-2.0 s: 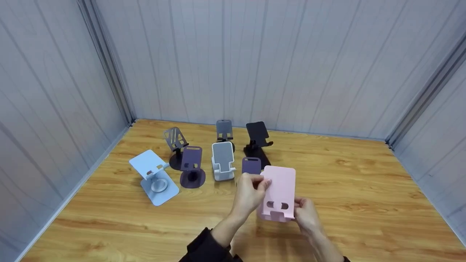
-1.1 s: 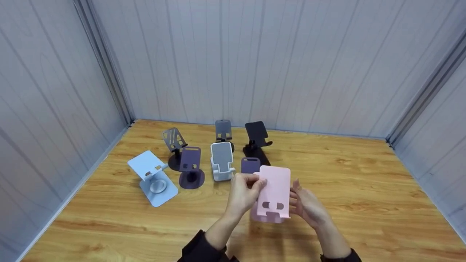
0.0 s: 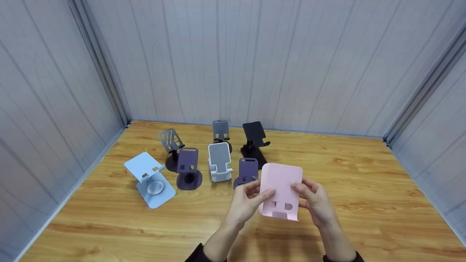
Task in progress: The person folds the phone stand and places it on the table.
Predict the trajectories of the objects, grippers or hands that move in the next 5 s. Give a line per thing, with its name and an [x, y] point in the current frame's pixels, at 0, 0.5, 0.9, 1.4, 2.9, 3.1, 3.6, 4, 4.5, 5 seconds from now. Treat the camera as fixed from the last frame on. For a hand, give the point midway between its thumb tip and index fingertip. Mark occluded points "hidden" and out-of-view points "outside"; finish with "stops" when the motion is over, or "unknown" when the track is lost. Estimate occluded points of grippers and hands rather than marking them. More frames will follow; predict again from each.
pink phone stand: [280, 191] [279, 194] [277, 193] [275, 191] hidden [286, 169] [285, 173] [285, 175] [288, 167] [288, 167]
purple phone stand with round base: [248, 174] [248, 174] [248, 174] [248, 174] [248, 179] [249, 180] [250, 181] [258, 180] [270, 174] [275, 179]
left hand: [269, 184] [267, 187] [265, 185] [262, 184] [238, 171] [240, 172] [241, 175] [249, 172] [260, 170] [265, 174]
right hand: [288, 180] [286, 183] [289, 180] [283, 190] unknown

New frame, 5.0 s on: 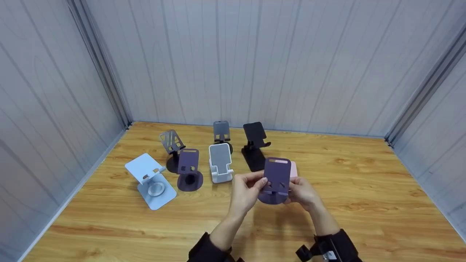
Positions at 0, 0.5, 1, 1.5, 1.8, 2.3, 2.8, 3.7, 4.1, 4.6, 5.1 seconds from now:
purple phone stand with round base: [275, 180] [275, 180] [275, 183] [276, 190] [275, 190] [273, 185] [276, 184] [277, 185] [275, 183] [272, 181] [277, 182]
left hand: [265, 175] [266, 173] [266, 178] [268, 189] [268, 188] [265, 184] [266, 178] [267, 180] [264, 178] [262, 178] [261, 180]
right hand: [277, 184] [278, 181] [280, 181] [284, 183] [283, 181] [278, 173] [280, 176] [281, 177] [282, 173] [280, 180] [285, 180]

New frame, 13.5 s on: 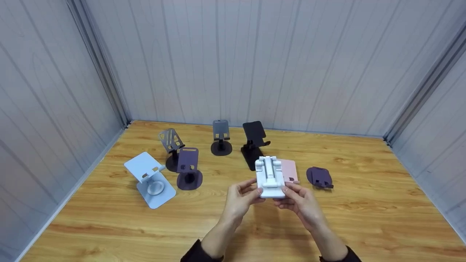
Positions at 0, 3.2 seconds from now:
white phone stand with gray pad: [270, 177] [354, 182]
purple phone stand with round base: [189, 169] [235, 167]
left hand: [258, 182] [225, 155]
right hand: [275, 186] [358, 176]

